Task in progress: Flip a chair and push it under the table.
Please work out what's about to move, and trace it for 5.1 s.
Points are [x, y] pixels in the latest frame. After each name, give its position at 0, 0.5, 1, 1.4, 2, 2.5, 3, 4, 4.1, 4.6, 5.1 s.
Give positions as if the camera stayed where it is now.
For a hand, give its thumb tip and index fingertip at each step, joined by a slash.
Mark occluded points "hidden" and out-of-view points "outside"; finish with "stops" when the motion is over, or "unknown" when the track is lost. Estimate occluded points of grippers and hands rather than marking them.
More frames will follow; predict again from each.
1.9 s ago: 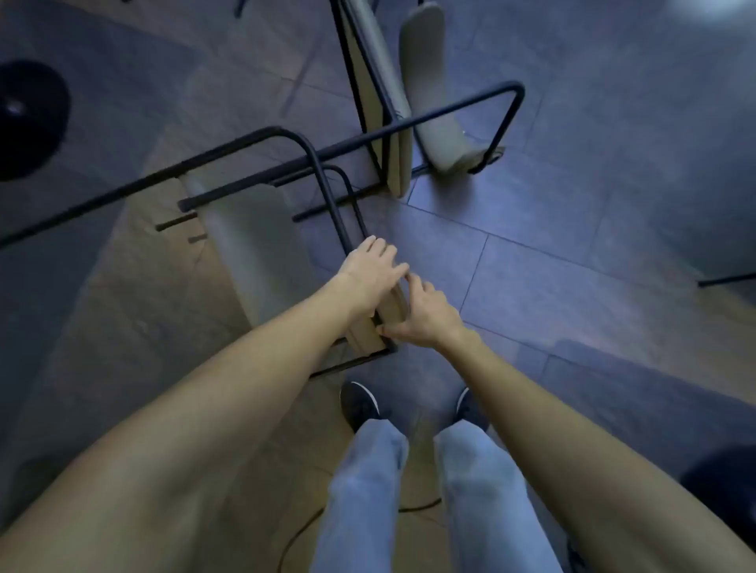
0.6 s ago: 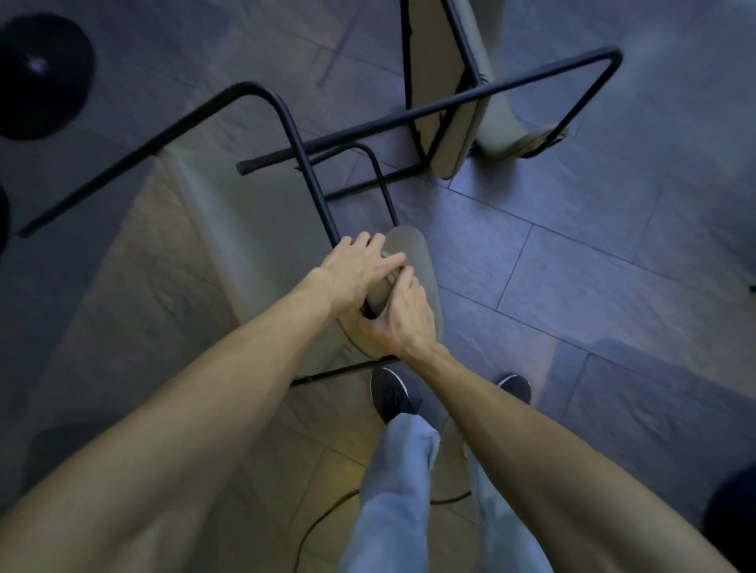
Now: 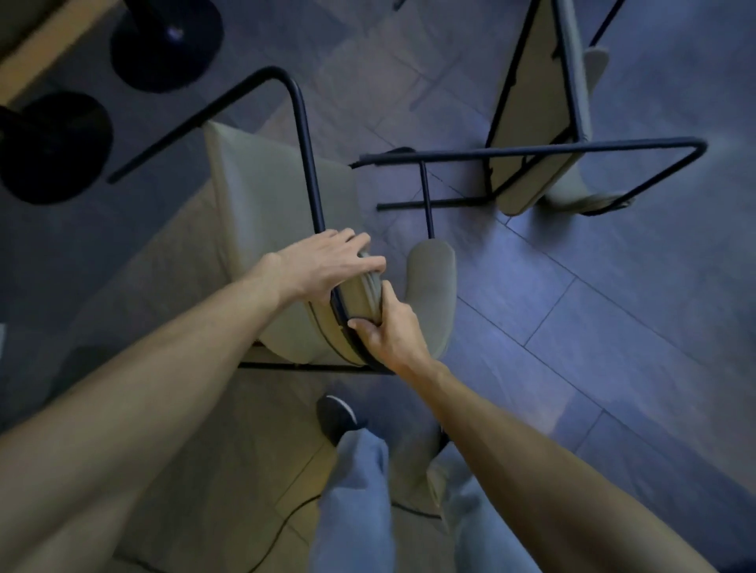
beige padded chair with black metal frame: [301, 242] [6, 243] outside outside outside outside outside outside outside outside outside
left hand: [324, 286]/[373, 265] [95, 277]/[154, 240] outside outside [44, 380]/[56, 360] [65, 387]/[79, 365] [123, 369]/[118, 342] [29, 272]/[1, 267] [8, 262]/outside outside outside
right hand: [353, 321]/[372, 292] [148, 309]/[176, 274] outside [6, 373]/outside [153, 369]/[124, 351] [150, 339]/[135, 331] [170, 314]/[155, 315] [62, 233]/[32, 240] [45, 227]/[11, 232] outside outside

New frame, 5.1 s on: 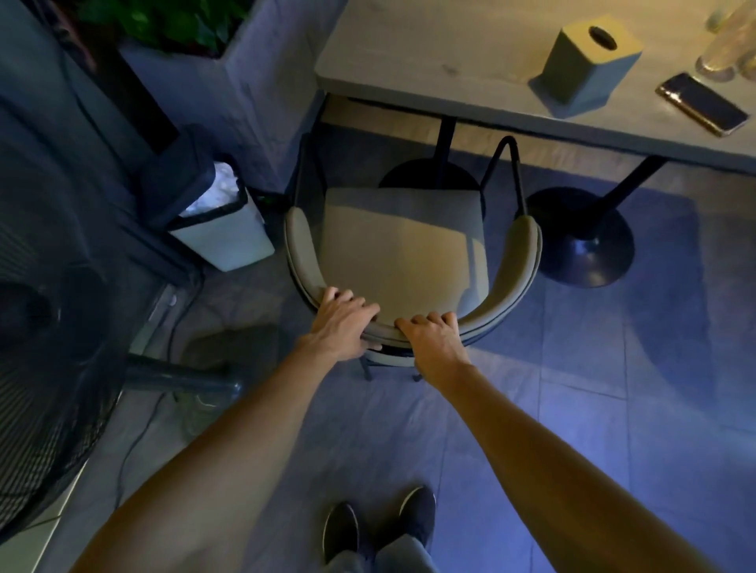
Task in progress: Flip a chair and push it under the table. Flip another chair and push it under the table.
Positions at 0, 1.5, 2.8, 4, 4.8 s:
beige padded chair with black metal frame: [404, 258] [386, 301] hidden hidden hidden
left hand: [383, 344]/[372, 318] [739, 514]/[734, 464] unknown
right hand: [420, 343]/[401, 321] [748, 536]/outside unknown

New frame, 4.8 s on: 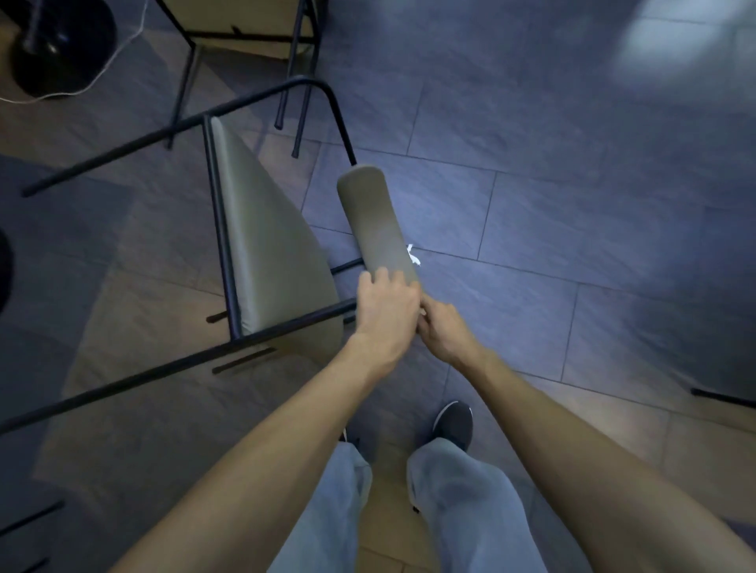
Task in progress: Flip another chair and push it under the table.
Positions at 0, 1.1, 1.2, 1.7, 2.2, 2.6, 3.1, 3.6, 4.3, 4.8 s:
beige padded chair with black metal frame: [278, 242] [263, 208] [259, 207] [253, 191] [257, 190] [253, 198] [204, 219] [98, 278] [5, 338] outside
left hand: [403, 305]/[404, 299] [384, 249]/[382, 230] [389, 245]/[389, 229] [397, 242]/[405, 227] [380, 252]/[395, 232] [330, 250]/[352, 231] [229, 282]/[255, 243] [61, 353]/[53, 308] outside outside
right hand: [416, 313]/[410, 305] [396, 270]/[391, 245] [394, 265]/[396, 243] [383, 271]/[404, 235] [361, 278]/[393, 247] [311, 288]/[356, 257] [215, 307]/[269, 272] [101, 370]/[114, 321] outside outside

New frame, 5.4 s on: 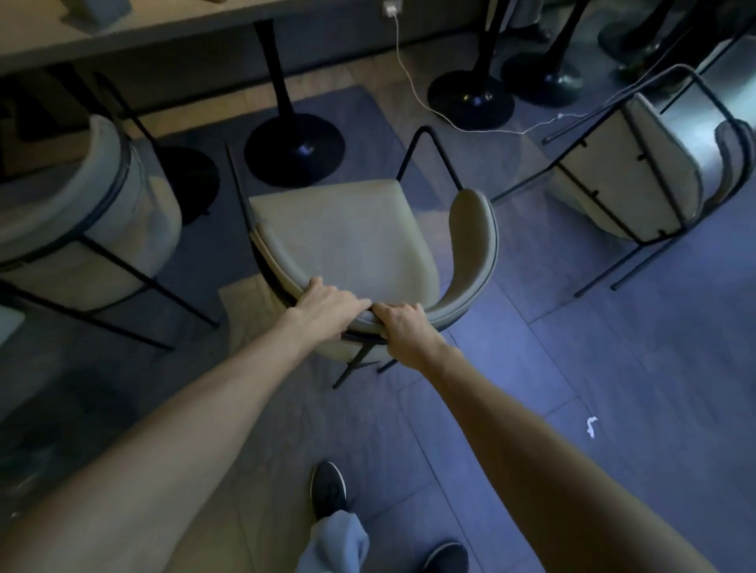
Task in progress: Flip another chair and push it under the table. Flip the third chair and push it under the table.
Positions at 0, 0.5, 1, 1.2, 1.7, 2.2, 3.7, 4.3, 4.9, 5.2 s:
beige padded chair with black metal frame: [354, 248] [332, 255] [324, 257] [324, 247] [310, 214] [287, 193] [260, 174] stops
left hand: [342, 323]/[362, 306] [299, 332]/[312, 314] [306, 338]/[307, 313] [303, 320]/[303, 298] [294, 261]/[290, 245] [285, 219]/[264, 209] [233, 190]/[216, 180] [304, 135]/[299, 119] [735, 52]/[714, 41] outside
right hand: [390, 331]/[373, 305] [360, 332]/[345, 315] [362, 323]/[349, 308] [355, 305]/[344, 294] [342, 248]/[329, 237] [308, 208]/[302, 201] [259, 184]/[257, 175] [322, 133]/[312, 107] [739, 66]/[733, 38] outside

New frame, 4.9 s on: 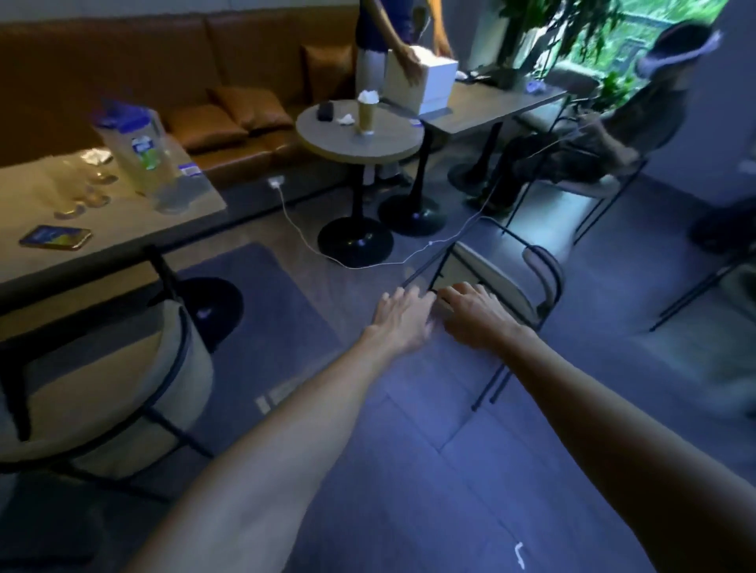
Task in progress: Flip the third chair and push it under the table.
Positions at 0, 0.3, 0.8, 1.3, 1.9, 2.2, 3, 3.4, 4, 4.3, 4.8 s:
beige padded chair with black metal frame: [490, 295] [490, 295] [490, 295] [490, 295] [467, 292] [460, 295] [463, 293] [465, 303] [450, 327] [444, 334] [429, 362]
left hand: [436, 317]/[427, 303] [556, 313]/[547, 299] [622, 267]/[614, 258] [603, 237]/[591, 235] [561, 271]/[558, 253] [556, 275]/[551, 263] [559, 262]/[556, 250] [560, 276]/[551, 264] [545, 332]/[541, 329] [535, 352]/[529, 350] [539, 389]/[524, 382]
right hand: [445, 321]/[440, 296] [556, 323]/[562, 299] [647, 282]/[646, 267] [622, 254]/[617, 248] [560, 278]/[560, 263] [557, 286]/[553, 274] [563, 275]/[558, 259] [571, 290]/[555, 272] [559, 334]/[540, 330] [559, 332]/[540, 333] [541, 355]/[531, 359]

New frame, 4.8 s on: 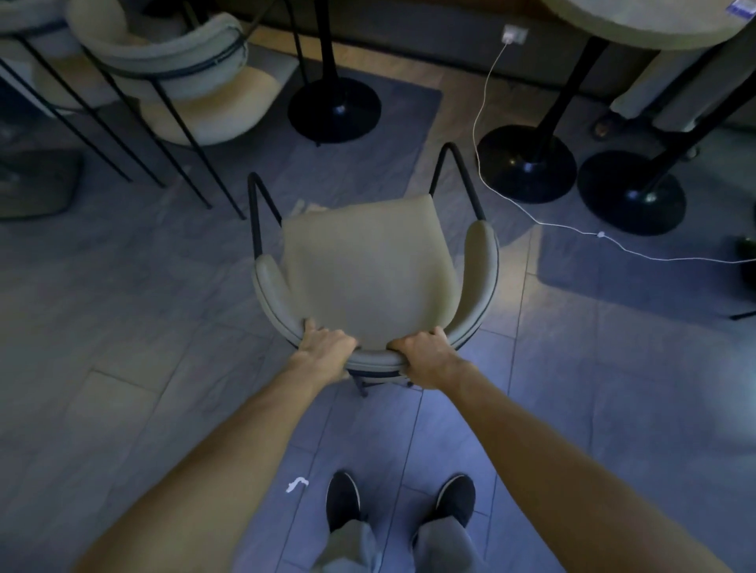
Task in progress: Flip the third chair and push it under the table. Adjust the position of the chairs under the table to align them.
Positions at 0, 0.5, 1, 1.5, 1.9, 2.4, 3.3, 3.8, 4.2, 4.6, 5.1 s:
beige padded chair with black metal frame: [372, 278] [368, 256] [358, 212] [353, 166] [351, 144] [355, 127] [360, 116] [362, 116] [365, 128] stops
left hand: [346, 371]/[352, 353] [359, 337]/[346, 322] [333, 265]/[323, 251] [327, 195]/[322, 182] [318, 159]/[310, 150] [304, 129]/[300, 120] [299, 108]/[298, 99] [298, 115]/[301, 91] [205, 32]/[200, 15] outside outside
right hand: [404, 362]/[394, 353] [390, 327]/[381, 318] [366, 259]/[352, 246] [352, 185]/[343, 180] [341, 152]/[336, 148] [328, 124]/[325, 120] [322, 107]/[319, 103] [315, 107]/[322, 103] [215, 33]/[237, 27] outside outside

